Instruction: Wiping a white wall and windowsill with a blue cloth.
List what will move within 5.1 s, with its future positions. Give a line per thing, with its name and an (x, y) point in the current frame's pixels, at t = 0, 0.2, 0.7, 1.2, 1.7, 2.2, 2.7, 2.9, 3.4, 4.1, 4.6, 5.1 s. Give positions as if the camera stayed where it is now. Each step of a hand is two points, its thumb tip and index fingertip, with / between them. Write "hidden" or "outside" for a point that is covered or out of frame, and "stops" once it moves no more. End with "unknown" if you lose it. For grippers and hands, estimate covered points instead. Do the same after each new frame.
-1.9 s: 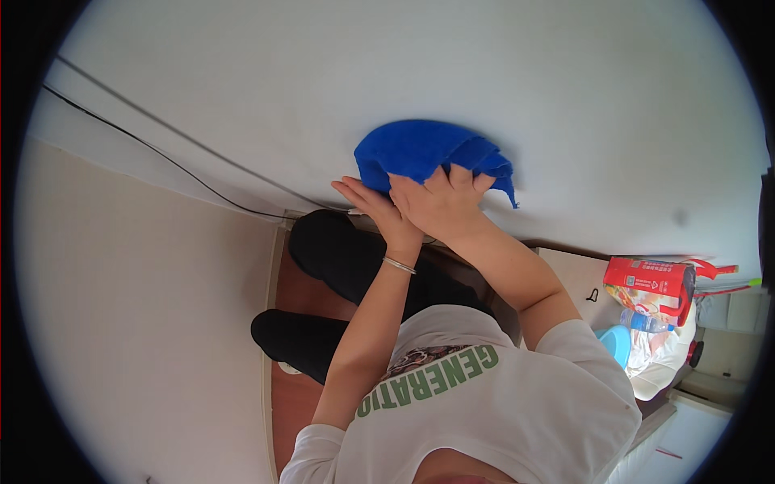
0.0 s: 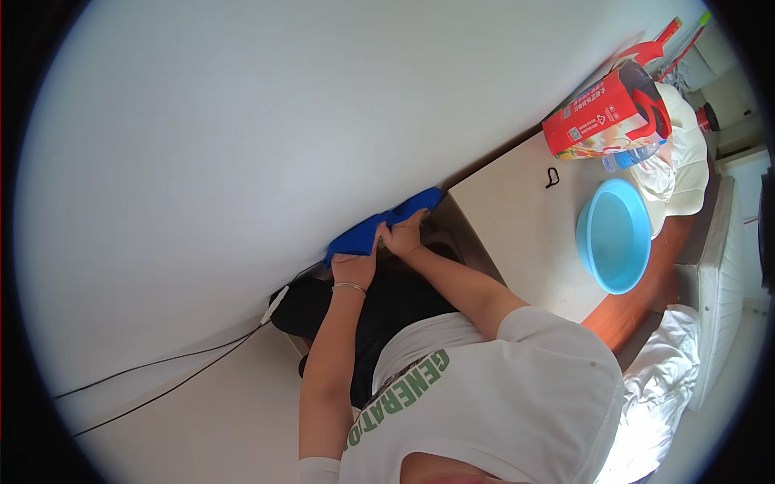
blue cloth: (383, 223) (385, 223) (459, 86) (505, 83) (179, 189) (555, 8) (444, 66) (170, 161) (88, 342) (170, 304) (197, 296) (165, 329)
left hand: (367, 244)/(371, 225) (376, 248)/(380, 229) (445, 129)/(472, 90) (494, 125)/(508, 91) (209, 229)/(149, 244) (546, 50)/(575, 20) (443, 118)/(443, 69) (196, 198)/(130, 168) (98, 342)/(74, 340) (181, 311)/(157, 317) (200, 300)/(178, 302) (163, 327)/(139, 335)
right hand: (374, 229)/(393, 198) (379, 224)/(415, 198) (494, 86)/(546, 76) (526, 78)/(566, 69) (196, 310)/(150, 269) (563, 26)/(616, 27) (487, 72)/(546, 40) (210, 202)/(239, 34) (111, 366)/(73, 322) (186, 306)/(167, 303) (209, 301)/(193, 296) (179, 331)/(159, 327)

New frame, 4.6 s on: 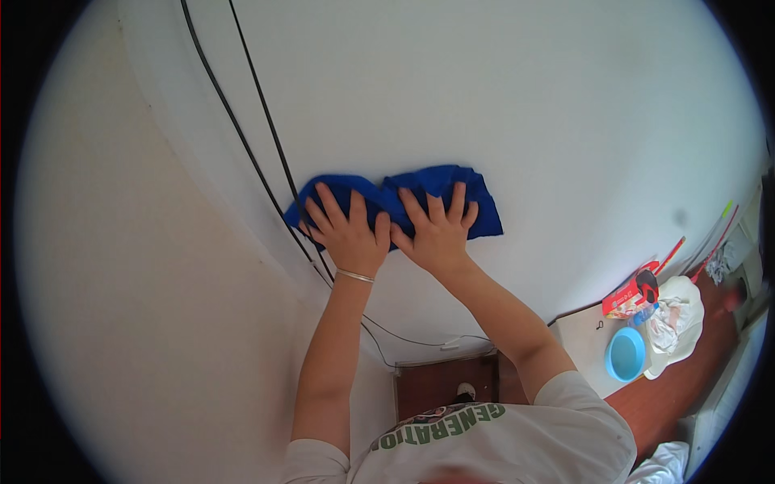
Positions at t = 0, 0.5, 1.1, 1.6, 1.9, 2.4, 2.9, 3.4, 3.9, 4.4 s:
blue cloth: (390, 203) (366, 169) (283, 15) (392, 14) outside (614, 113) (548, 157) (502, 238) (625, 120) (646, 135)
left hand: (376, 216)/(350, 192) (349, 171)/(314, 138) (286, 32)/outside (372, 25)/outside (563, 13)/outside (622, 157)/(622, 120) (536, 176)/(523, 137) (490, 245)/(479, 231) (622, 143)/(617, 110) (640, 147)/(636, 119)
right hand: (391, 223)/(399, 193) (376, 192)/(374, 155) (317, 54)/outside (408, 45)/outside (588, 20)/outside (630, 137)/(653, 112) (555, 168)/(576, 131) (504, 240)/(506, 225) (629, 134)/(649, 116) (647, 144)/(659, 125)

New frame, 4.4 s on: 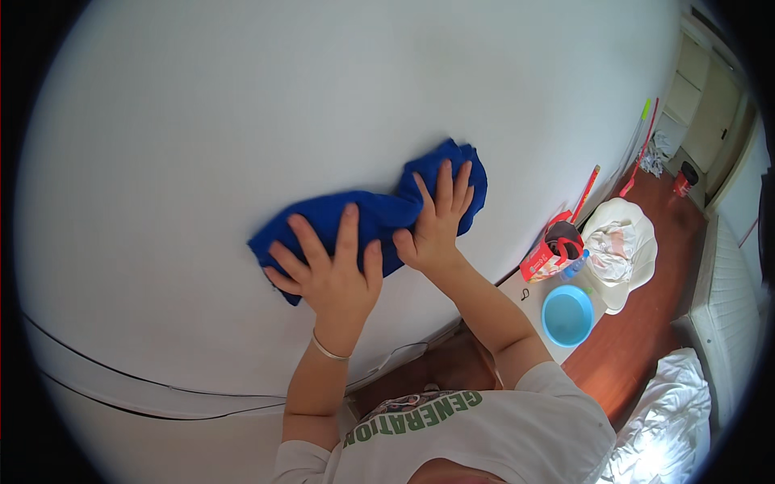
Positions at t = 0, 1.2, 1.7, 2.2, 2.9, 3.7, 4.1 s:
blue cloth: (381, 215) (531, 81) (454, 238) (400, 275) (190, 341) (362, 284) (468, 253)
left hand: (372, 242)/(352, 211) (529, 115)/(536, 79) (451, 260)/(453, 237) (387, 294)/(381, 274) (185, 350)/(149, 342) (351, 318)/(336, 296) (447, 284)/(460, 260)
right hand: (387, 225)/(412, 173) (536, 80)/(567, 57) (463, 231)/(497, 212) (392, 274)/(419, 242) (211, 343)/(188, 325) (383, 258)/(430, 227) (493, 234)/(516, 225)

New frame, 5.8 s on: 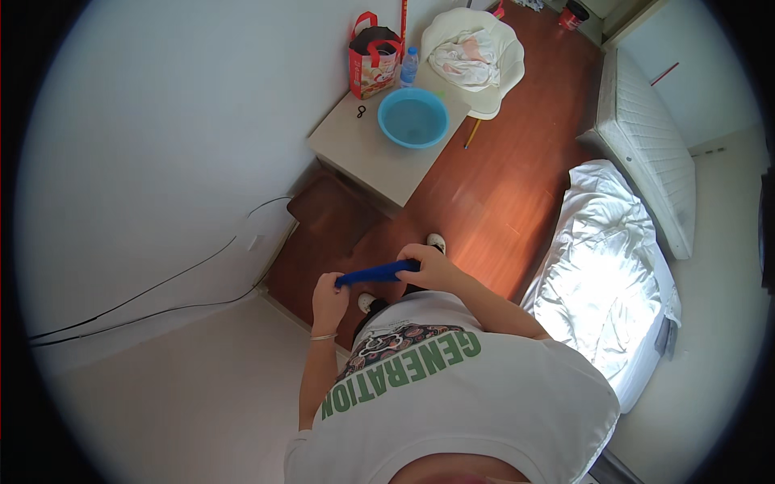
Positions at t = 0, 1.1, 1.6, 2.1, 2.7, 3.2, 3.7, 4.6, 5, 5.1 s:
blue cloth: (377, 273) outside outside hidden outside outside (293, 45) outside (356, 6) outside
left hand: (346, 284)/(345, 278) outside outside unknown
right hand: (403, 276)/(402, 265) outside outside unknown

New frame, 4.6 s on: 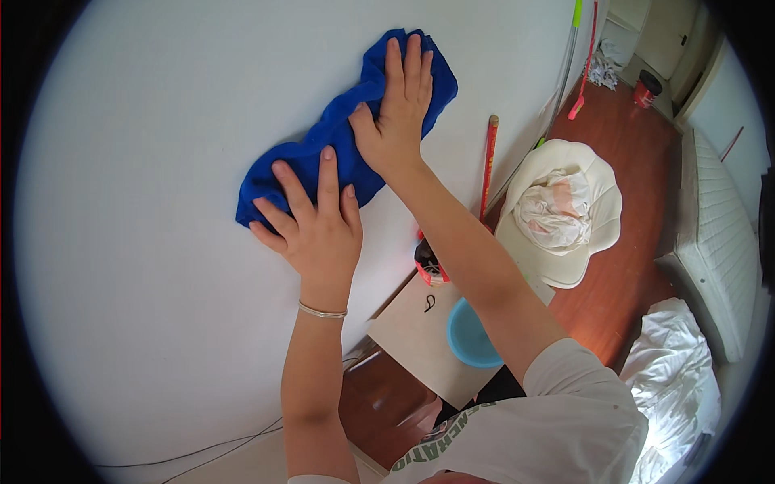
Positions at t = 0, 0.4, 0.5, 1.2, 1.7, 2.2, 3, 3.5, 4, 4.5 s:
blue cloth: (345, 131) (428, 178) (427, 166) outside hidden (447, 62) (595, 304) (627, 353) (686, 255) (697, 188)
left hand: (340, 191)/(325, 157) (416, 205)/(427, 179) (423, 195)/(423, 168) outside unknown
right hand: (357, 114)/(398, 52) (448, 161)/(467, 147) (444, 154)/(468, 140) outside unknown

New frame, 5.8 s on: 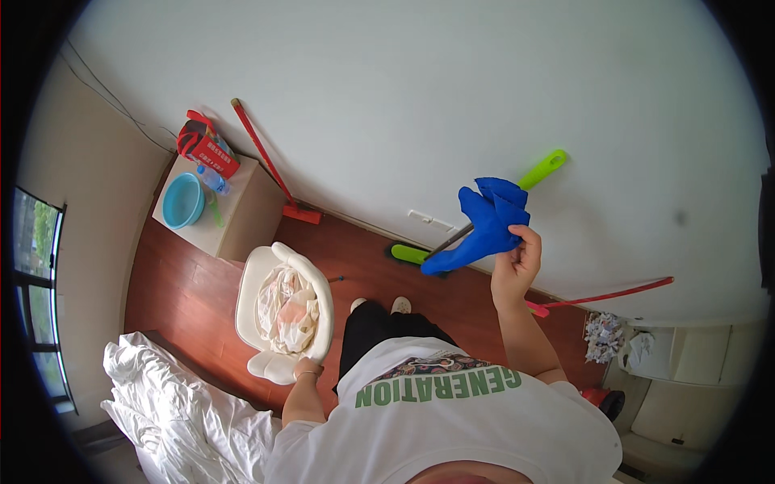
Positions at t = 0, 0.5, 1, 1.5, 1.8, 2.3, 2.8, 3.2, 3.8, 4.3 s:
blue cloth: (484, 224) (502, 111) (395, 9) outside (455, 71) outside (450, 156) (482, 108) (420, 107) (350, 130)
cream chair with a bundle of laundry: (285, 312) (269, 272) stops
left hand: (321, 362)/(311, 359) (456, 179)/(454, 143) (386, 38)/(343, 10) (485, 6)/outside (446, 82)/(453, 57) outside (434, 161)/(443, 151) (473, 113)/(474, 81) (416, 112)/(415, 80) (345, 130)/(323, 113)
right hand: (498, 238)/(511, 228) (512, 127)/(545, 110) (376, 31)/(374, 4) (498, 3)/outside (452, 92)/(484, 76) outside (451, 164)/(468, 157) (477, 118)/(490, 102) (419, 131)/(423, 112) (366, 145)/(348, 132)

